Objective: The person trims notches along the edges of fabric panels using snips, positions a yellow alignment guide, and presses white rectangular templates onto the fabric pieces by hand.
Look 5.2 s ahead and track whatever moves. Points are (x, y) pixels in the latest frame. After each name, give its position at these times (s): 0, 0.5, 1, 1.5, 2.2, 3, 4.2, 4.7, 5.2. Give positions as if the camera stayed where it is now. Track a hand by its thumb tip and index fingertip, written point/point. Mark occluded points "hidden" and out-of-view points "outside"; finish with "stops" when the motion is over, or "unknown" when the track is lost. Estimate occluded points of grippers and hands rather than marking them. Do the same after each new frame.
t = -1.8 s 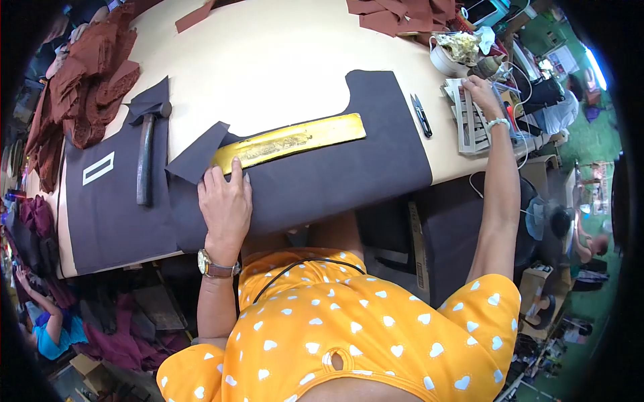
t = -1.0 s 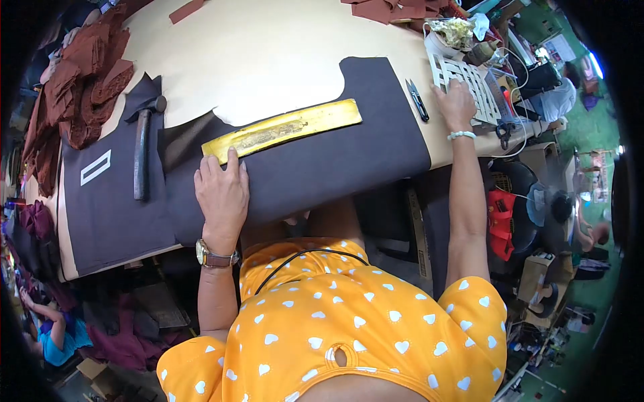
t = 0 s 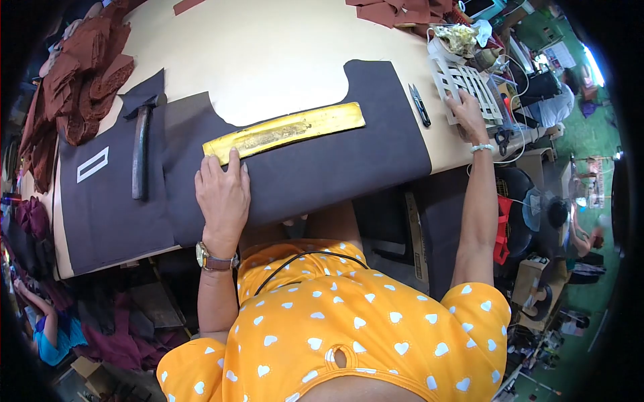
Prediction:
bunch of white slotted templates: (449, 88) (398, 84) (414, 122) (409, 109) (278, 75) (262, 113) (247, 167) (221, 177) (246, 192)
white slotted rectangular template: hidden hidden hidden hidden hidden hidden (317, 194) (394, 172) (296, 146)
left hand: (242, 167)/(233, 149) (240, 156)/(233, 148) (267, 171)/(260, 149) (244, 174)/(242, 157) (255, 141)/(247, 126) (256, 127)/(256, 110) (227, 149)/(238, 135) (203, 158)/(214, 142) (254, 171)/(257, 154)
right hand: (447, 98)/(449, 98) (416, 116)/(415, 107) (356, 154)/(379, 118) (408, 125)/(443, 111) (306, 65)/(321, 44) (301, 84)/(315, 64) (303, 172)/(312, 145) (372, 167)/(363, 156) (273, 139)/(273, 122)

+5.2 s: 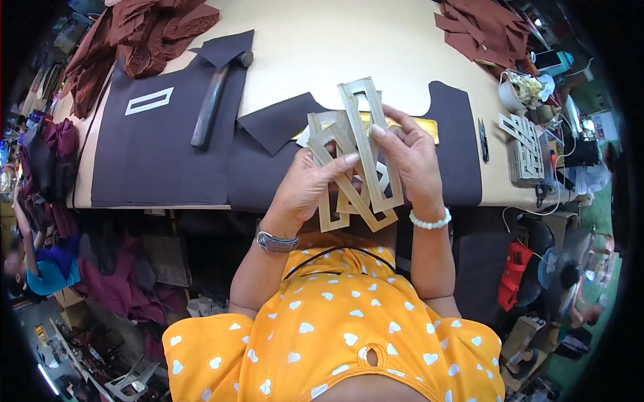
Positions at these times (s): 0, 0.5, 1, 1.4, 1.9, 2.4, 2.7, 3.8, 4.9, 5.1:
bunch of white slotted templates: (342, 171) (333, 163) (347, 169) (341, 141) (363, 97) (357, 67) stops
white slotted rectangular template: hidden hidden hidden hidden (344, 156) (344, 156) (344, 156) (390, 160) (369, 148) (370, 148)
white slotted rectangular template: (370, 144) (484, 129) (518, 130) stops
left hand: (352, 154)/(355, 139) (314, 136)/(332, 128) (331, 139)/(345, 136) (329, 121)/(356, 114) (321, 106)/(339, 99) outside outside (300, 140)/(303, 119) (318, 153)/(305, 114) (317, 153)/(305, 113)
right hand: (376, 130)/(375, 115) (502, 106)/(492, 93) (371, 159)/(371, 143) (361, 150)/(364, 118) (384, 121)/(378, 84) (387, 67)/(391, 32) (385, 146)/(391, 126) (431, 158)/(432, 147) (416, 151)/(426, 137) (416, 154)/(426, 140)

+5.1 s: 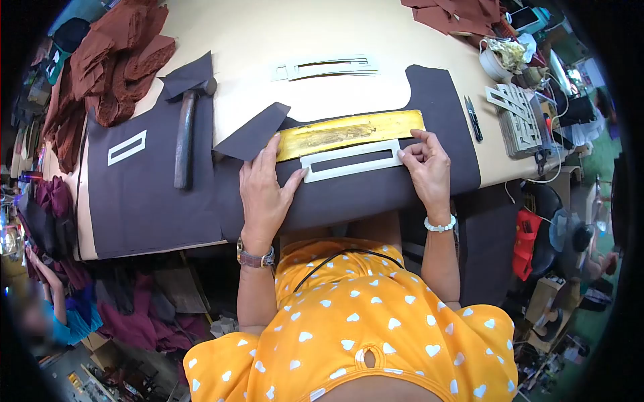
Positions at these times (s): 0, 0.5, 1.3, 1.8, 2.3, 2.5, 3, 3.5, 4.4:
yellow alignment guide strip: (349, 133) (350, 132) (349, 131) (349, 131) (392, 115) (465, 109) (486, 117) stops
dark grey fabric panel: (349, 184) (349, 184) (349, 184) (349, 184) (349, 184) (349, 184) (358, 184) (167, 185) (161, 177)
white slotted rectangular template: (351, 161) (352, 160) (357, 162) (365, 174) (365, 174) (365, 174) (353, 174) (117, 167) (116, 157)
left hand: (299, 172)/(278, 136) (298, 172)/(278, 135) (307, 202)/(308, 171) (300, 209)/(294, 180) (266, 180)/(244, 160) (260, 184)/(241, 168) (246, 171)/(239, 149) (73, 187)/(63, 169) (113, 145)/(95, 141)
right hand: (403, 151)/(412, 134) (403, 151)/(414, 135) (304, 219)/(330, 152) (389, 174)/(428, 140) (421, 153)/(430, 140) (473, 143)/(482, 139) (463, 130)/(469, 134) (224, 93)/(213, 60) (194, 93)/(195, 63)

